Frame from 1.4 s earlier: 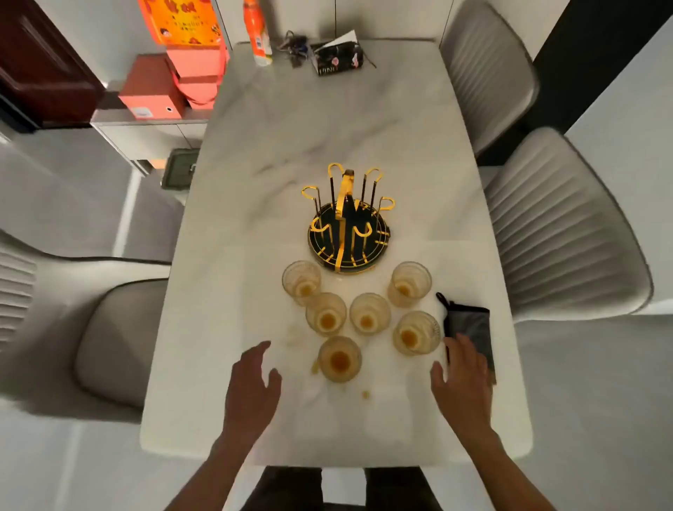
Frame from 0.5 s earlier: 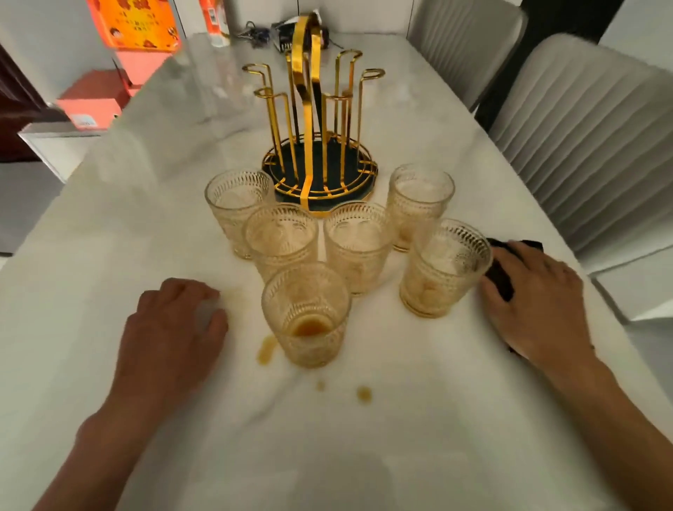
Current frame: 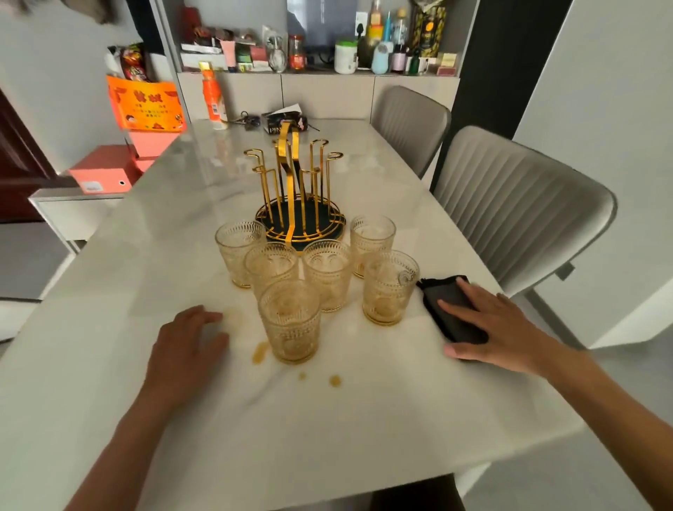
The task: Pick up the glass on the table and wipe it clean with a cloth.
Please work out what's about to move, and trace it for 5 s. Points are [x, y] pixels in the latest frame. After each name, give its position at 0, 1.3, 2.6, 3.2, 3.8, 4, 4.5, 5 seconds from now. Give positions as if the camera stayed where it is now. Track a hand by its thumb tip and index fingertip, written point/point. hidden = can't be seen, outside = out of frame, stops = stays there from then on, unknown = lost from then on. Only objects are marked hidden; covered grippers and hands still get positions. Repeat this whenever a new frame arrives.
clear patterned drinking glass: [291, 321] [252, 297] [298, 335] [277, 340] [286, 332] [302, 317] [288, 325] [282, 324]
dark grey cloth: [454, 310] [411, 358] [300, 344] [294, 356] [312, 341] [308, 336] stops
left hand: [225, 335]/[219, 323] [222, 291]/[255, 277] [266, 298]/[274, 300] [260, 299]/[264, 299] [276, 302]/[273, 285] [281, 261]/[292, 269] [264, 285]/[275, 277] [255, 294]/[265, 276]
right hand: [453, 348]/[438, 300] [441, 335]/[415, 332] [322, 382]/[293, 361] [278, 403]/[248, 350] [280, 372]/[282, 333] [284, 361]/[263, 310] [278, 375]/[261, 330] [267, 369]/[261, 325]

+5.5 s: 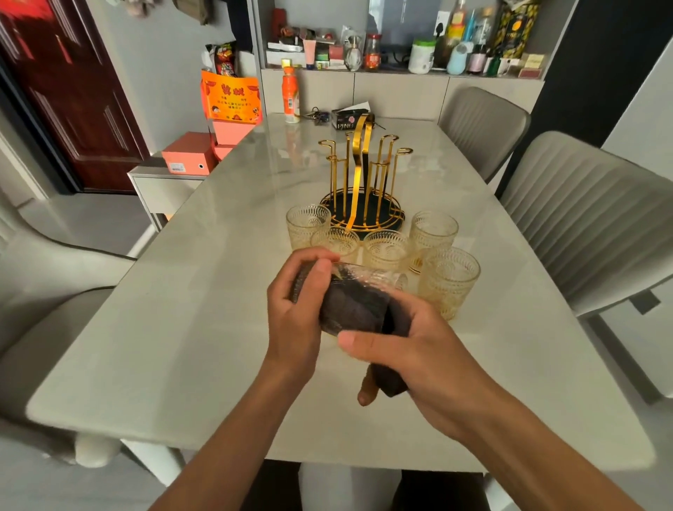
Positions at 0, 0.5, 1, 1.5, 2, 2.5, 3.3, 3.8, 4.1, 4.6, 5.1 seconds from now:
clear patterned drinking glass: [349, 299] [348, 297] [344, 302] [352, 299] [353, 299] [363, 286] [369, 287] [349, 293] [356, 293] [350, 298] [343, 288]
dark grey cloth: [368, 316] [365, 311] [367, 313] [376, 308] [377, 308] [388, 292] [393, 295] [380, 301] [359, 309] [333, 317] [341, 308]
left hand: [330, 260]/[340, 261] [325, 261]/[344, 260] [327, 265]/[339, 270] [328, 265]/[344, 264] [332, 259]/[345, 263] [347, 246]/[356, 251] [350, 249]/[356, 250] [325, 269]/[334, 260] [343, 246]/[350, 263] [340, 257]/[352, 268] [308, 246]/[345, 253]
right hand: [334, 342]/[329, 299] [338, 335]/[329, 297] [338, 339]/[329, 303] [348, 327]/[340, 297] [350, 336]/[339, 297] [359, 317]/[352, 283] [365, 319]/[362, 281] [350, 326]/[339, 288] [340, 340]/[319, 289] [328, 340]/[317, 305] [329, 335]/[320, 306]

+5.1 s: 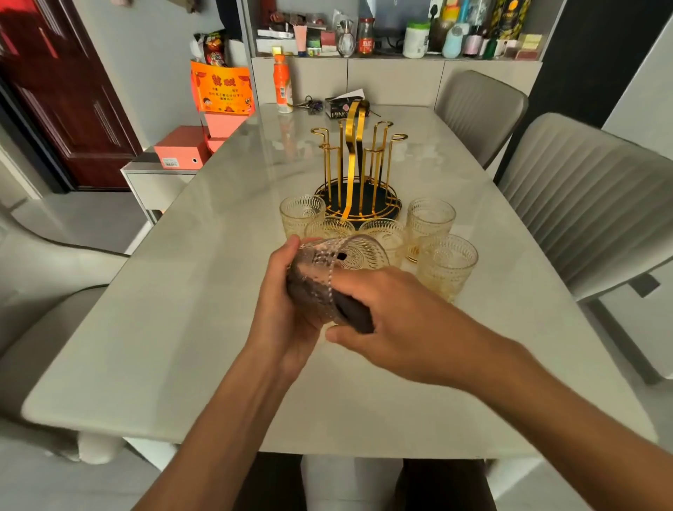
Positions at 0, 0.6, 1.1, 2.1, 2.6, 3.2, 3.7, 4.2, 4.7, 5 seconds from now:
clear patterned drinking glass: [336, 278] [362, 275] [355, 273] [351, 268] [362, 297] [359, 293] [359, 306] [364, 305] [362, 311] [353, 311]
dark grey cloth: [334, 298] [409, 283] [397, 284] [380, 297] [388, 299] [386, 295] [390, 288] [392, 291] [388, 291] [380, 293]
left hand: [299, 236]/[338, 243] [332, 261]/[360, 259] [365, 248]/[368, 241] [338, 251]/[375, 247] [364, 275]/[370, 260] [353, 276]/[360, 259] [373, 292]/[381, 279] [382, 273]/[381, 265] [385, 284]/[380, 266] [356, 269]/[359, 261]
right hand: [322, 326]/[313, 297] [394, 282]/[423, 226] [375, 291]/[405, 236] [367, 288]/[398, 227] [376, 292]/[413, 239] [385, 270]/[411, 221] [379, 278]/[399, 227] [398, 273]/[410, 229] [392, 284]/[413, 235] [374, 290]/[395, 237]

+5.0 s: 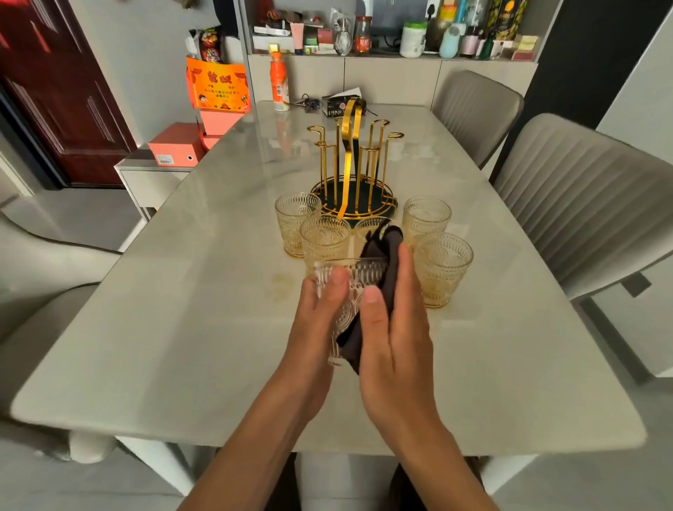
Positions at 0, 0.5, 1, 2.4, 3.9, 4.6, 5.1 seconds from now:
clear patterned drinking glass: [348, 309] [352, 303] [351, 299] [375, 293] [359, 286] [335, 292] [349, 299]
dark grey cloth: [374, 290] [384, 287] [381, 289] [399, 298] [383, 363] [381, 294] [395, 293]
left hand: [351, 267]/[355, 259] [368, 270]/[363, 274] [355, 266]/[364, 261] [390, 269]/[375, 256] [391, 314]/[347, 268] [324, 272]/[373, 265] [326, 270]/[383, 272]
right hand: [368, 287]/[390, 235] [371, 291]/[401, 239] [362, 296]/[399, 236] [415, 273]/[422, 231] [417, 301]/[378, 281] [392, 292]/[404, 238] [392, 303]/[398, 259]

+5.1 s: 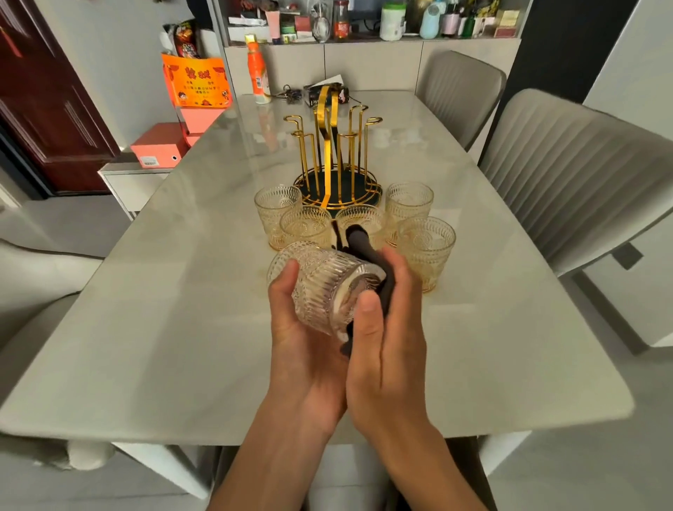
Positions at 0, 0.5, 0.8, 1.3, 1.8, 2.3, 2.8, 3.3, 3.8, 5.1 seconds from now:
clear patterned drinking glass: [326, 289] [320, 302] [313, 300] [309, 297] [302, 291] [305, 292] [337, 310] [335, 308] [332, 302] [347, 300]
dark grey cloth: [370, 279] [354, 301] [350, 307] [359, 297] [344, 313] [348, 310] [378, 274] [370, 306] [372, 301] [378, 295]
left hand: [301, 261]/[359, 258] [294, 271]/[357, 267] [290, 271]/[357, 279] [283, 265]/[344, 263] [280, 264]/[351, 273] [291, 265]/[354, 271] [372, 340]/[323, 276] [363, 346]/[329, 266] [304, 267]/[317, 267] [325, 248]/[336, 262]
right hand: [366, 290]/[373, 244] [341, 279]/[346, 230] [333, 294]/[339, 260] [354, 268]/[337, 254] [342, 304]/[356, 246] [335, 306]/[360, 250] [414, 247]/[374, 237] [360, 292]/[344, 291] [365, 282]/[350, 270] [377, 282]/[366, 267]

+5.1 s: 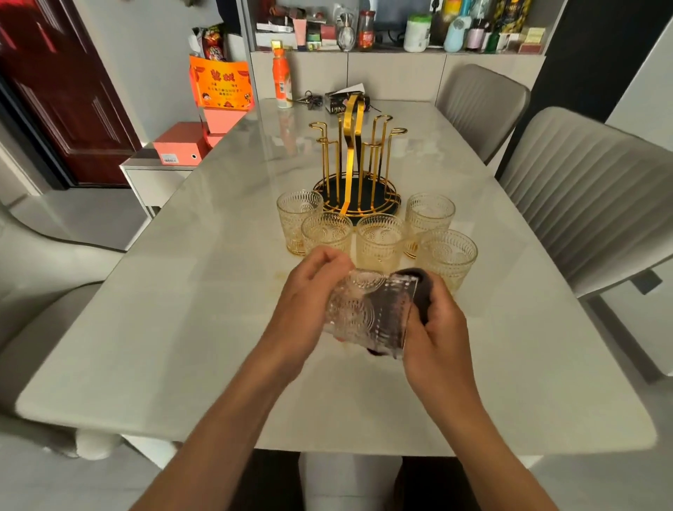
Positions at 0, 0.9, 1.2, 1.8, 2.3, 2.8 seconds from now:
dark grey cloth: [400, 308] [381, 322] [386, 300] [395, 305] [399, 303] [404, 297]
left hand: [349, 257]/[359, 272] [338, 267]/[344, 265] [339, 258]/[347, 277] [323, 266]/[342, 269] [342, 251]/[354, 273] [349, 251]/[367, 283]
right hand: [399, 294]/[388, 278] [381, 290]/[371, 270] [385, 294]/[369, 267] [387, 289]/[381, 268] [394, 284]/[384, 270] [401, 287]/[389, 268]

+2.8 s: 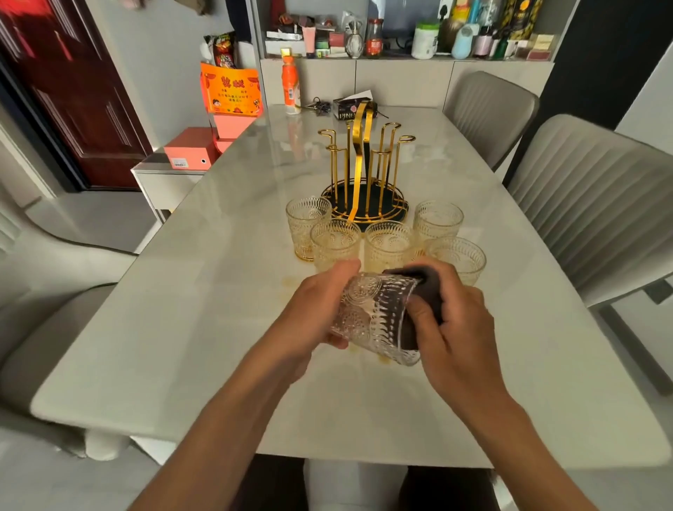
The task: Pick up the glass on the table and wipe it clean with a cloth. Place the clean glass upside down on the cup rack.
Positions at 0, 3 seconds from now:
clear patterned drinking glass: [376, 315] [387, 174]
dark grey cloth: [412, 305] [448, 321]
left hand: [358, 258]/[376, 290] [408, 151]/[395, 131]
right hand: [409, 295]/[398, 276] [481, 314]/[449, 292]

